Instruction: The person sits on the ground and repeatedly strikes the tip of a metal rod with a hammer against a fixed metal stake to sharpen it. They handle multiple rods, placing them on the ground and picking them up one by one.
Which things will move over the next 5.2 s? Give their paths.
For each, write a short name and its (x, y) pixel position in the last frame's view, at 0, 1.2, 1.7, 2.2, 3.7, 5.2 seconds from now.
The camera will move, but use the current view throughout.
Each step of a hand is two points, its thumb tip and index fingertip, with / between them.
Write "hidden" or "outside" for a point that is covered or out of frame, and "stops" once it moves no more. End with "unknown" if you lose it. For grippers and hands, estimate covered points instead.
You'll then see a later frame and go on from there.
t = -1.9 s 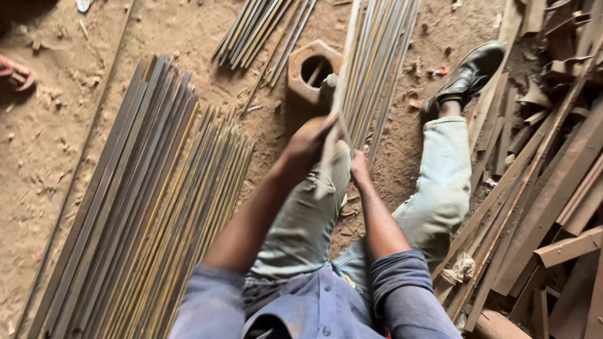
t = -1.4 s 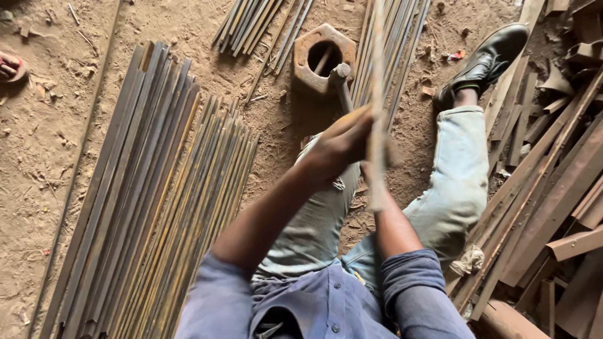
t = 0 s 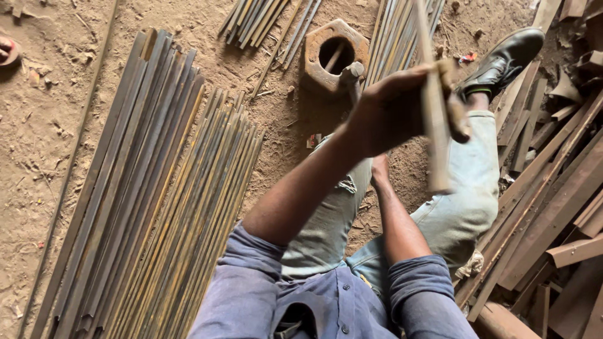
metal-handled hammer: (355, 89) (364, 71) (364, 103) (361, 94) (417, 53) (353, 99)
thin square metal rod: (429, 75) (306, 89) (355, 101) (473, 109) (295, 98) (479, 113)
left hand: (418, 70)/(455, 83) (264, 175)/(260, 176) (343, 131)/(362, 118) (457, 85)/(492, 86) (239, 198)/(240, 203) (478, 158)/(514, 156)
right hand: (363, 147)/(364, 143) (357, 111)/(363, 121) (363, 141)/(364, 142) (364, 142)/(368, 135) (402, 109)/(387, 113) (363, 146)/(367, 143)

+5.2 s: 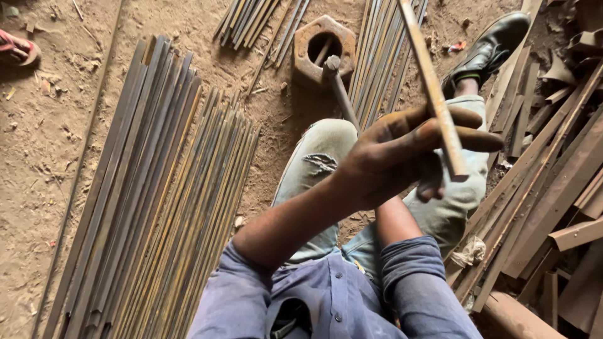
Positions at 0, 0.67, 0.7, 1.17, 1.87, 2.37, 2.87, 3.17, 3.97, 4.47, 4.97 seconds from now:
metal-handled hammer: (342, 94) (342, 95) (342, 94) (343, 95) (340, 93) (392, 133) (409, 152) (409, 154) (524, 195) (459, 161) (385, 167)
thin square metal rod: (430, 80) (455, 65) (455, 64) (448, 55) (303, 81) (323, 59) (371, 30) (413, 62) (458, 88) (468, 100) (468, 100)
left hand: (431, 123)/(469, 120) (448, 91)/(486, 107) (451, 89)/(489, 103) (447, 79)/(475, 114) (272, 166)/(275, 179) (266, 127)/(265, 125) (315, 73)/(309, 75) (362, 120)/(360, 114) (423, 164)/(433, 150) (369, 89)/(372, 82) (274, 68)/(270, 59)
right hand: (355, 140)/(359, 138) (359, 142)/(362, 140) (359, 142)/(362, 140) (357, 142)/(360, 141) (350, 136)/(353, 137) (390, 160)/(384, 177) (394, 169)/(387, 183) (396, 169)/(388, 181) (464, 232)/(446, 231) (428, 188)/(413, 196) (370, 186)/(370, 195)

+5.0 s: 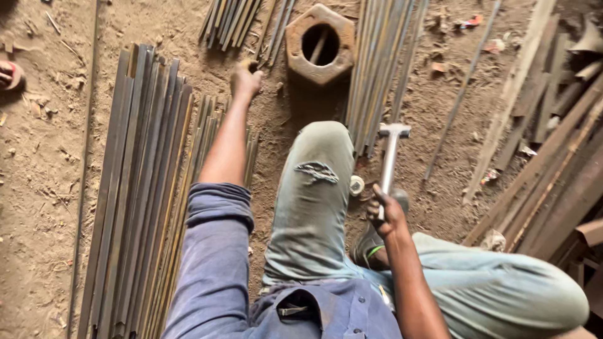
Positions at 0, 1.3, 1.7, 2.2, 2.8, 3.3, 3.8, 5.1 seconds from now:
thin square metal rod: (275, 30) (319, 34) (327, 74) (319, 80) (308, 62) (308, 71) (338, 105) (372, 61)
left hand: (263, 72)/(258, 63) (283, 131)/(284, 131) (275, 184)/(277, 175) (277, 172)/(274, 167) (274, 139)/(271, 135) (255, 152)/(254, 150) (302, 149)/(307, 161) (358, 95)/(379, 97)

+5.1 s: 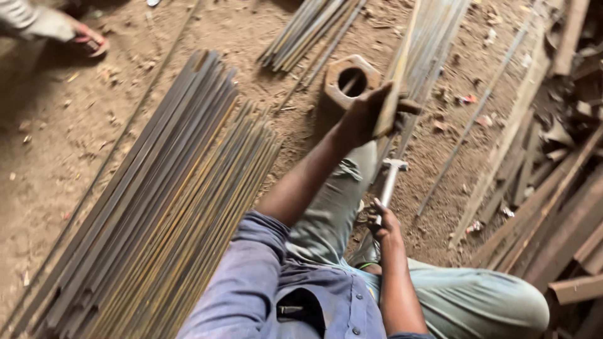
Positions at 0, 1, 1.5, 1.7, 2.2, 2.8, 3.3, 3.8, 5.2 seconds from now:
metal-handled hammer: (388, 186) (381, 183) (381, 186) (382, 170) (447, 76) (421, 64) (370, 122) (368, 112) (392, 103)
thin square metal rod: (402, 57) (400, 69) (351, 93) (326, 102) (327, 106) (320, 116) (318, 114) (377, 102) (330, 105)
left hand: (382, 92)/(397, 98) (406, 84)/(405, 60) (336, 118)/(342, 129) (299, 152)/(296, 166) (278, 179)/(276, 187) (264, 204)/(262, 214) (265, 200)/(266, 207) (368, 109)/(379, 125) (276, 174)/(276, 178)
right hand: (374, 196)/(371, 202) (368, 197)/(367, 202) (362, 203)/(367, 207) (361, 201)/(369, 202) (382, 116)/(389, 119) (383, 98)/(390, 97) (360, 157)/(369, 155) (369, 162)/(377, 161) (376, 150)/(381, 148)

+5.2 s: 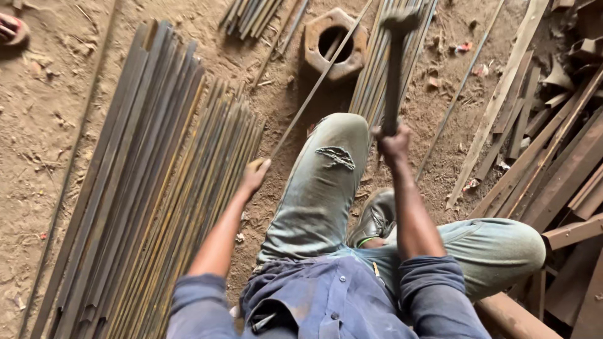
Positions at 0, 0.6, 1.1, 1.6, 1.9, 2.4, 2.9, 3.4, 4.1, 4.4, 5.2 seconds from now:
metal-handled hammer: (394, 75) (385, 48) (374, 65) (368, 96) (369, 97) (366, 77) (363, 82) (373, 87) (390, 46) (364, 81) (366, 100)
thin square metal rod: (321, 78) (303, 100) (282, 125) (323, 65) (331, 71) (452, 71) (475, 66) (382, 69) (314, 78) (308, 88) (330, 75)
left hand: (269, 162)/(269, 165) (227, 207)/(227, 206) (215, 229)/(214, 228) (282, 151)/(283, 149) (302, 136)/(298, 148) (440, 105)/(471, 75) (459, 66)/(482, 96) (362, 77)/(385, 93) (273, 160)/(275, 172) (269, 169)/(270, 178) (298, 146)/(293, 141)
right hand: (378, 131)/(382, 128) (372, 101)/(377, 93) (368, 119)/(374, 107) (366, 141)/(376, 137) (366, 139)/(377, 139) (375, 127)/(376, 127) (371, 133)/(373, 130) (368, 139)/(370, 133) (369, 95)/(376, 86) (358, 121)/(369, 117) (369, 144)/(377, 136)

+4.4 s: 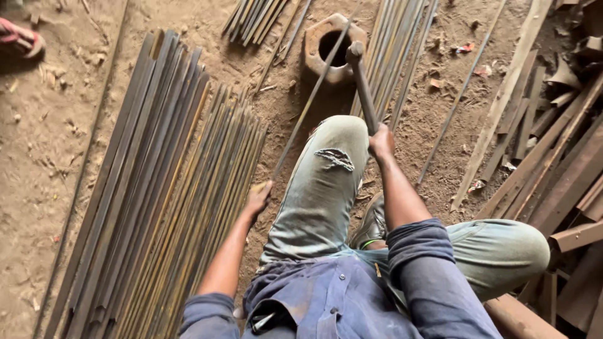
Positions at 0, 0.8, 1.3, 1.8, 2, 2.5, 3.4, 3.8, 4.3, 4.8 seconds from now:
metal-handled hammer: (365, 92) (367, 111) (364, 111) (361, 112) (363, 108) (359, 81) (366, 101) (380, 91) (388, 60) (396, 46)
thin square metal rod: (309, 102) (330, 88) (148, 134) outside (354, 73) (472, 93) (335, 96) (318, 85) (291, 118) (276, 134)
left hand: (273, 183)/(274, 191) (301, 159)/(296, 155) (94, 59)/(105, 57) (236, 52)/(217, 9) (337, 97)/(331, 57) (456, 105)/(482, 97) (339, 91)/(343, 104) (281, 164)/(278, 159) (217, 218)/(221, 206) (196, 253)/(202, 235)
right hand: (360, 132)/(371, 127) (372, 154)/(380, 146) (368, 154)/(372, 146) (365, 153)/(371, 146) (366, 151)/(374, 143) (365, 140)/(378, 128) (370, 148)/(374, 140) (376, 141)/(379, 135) (379, 106)/(382, 95) (369, 86)/(376, 80)

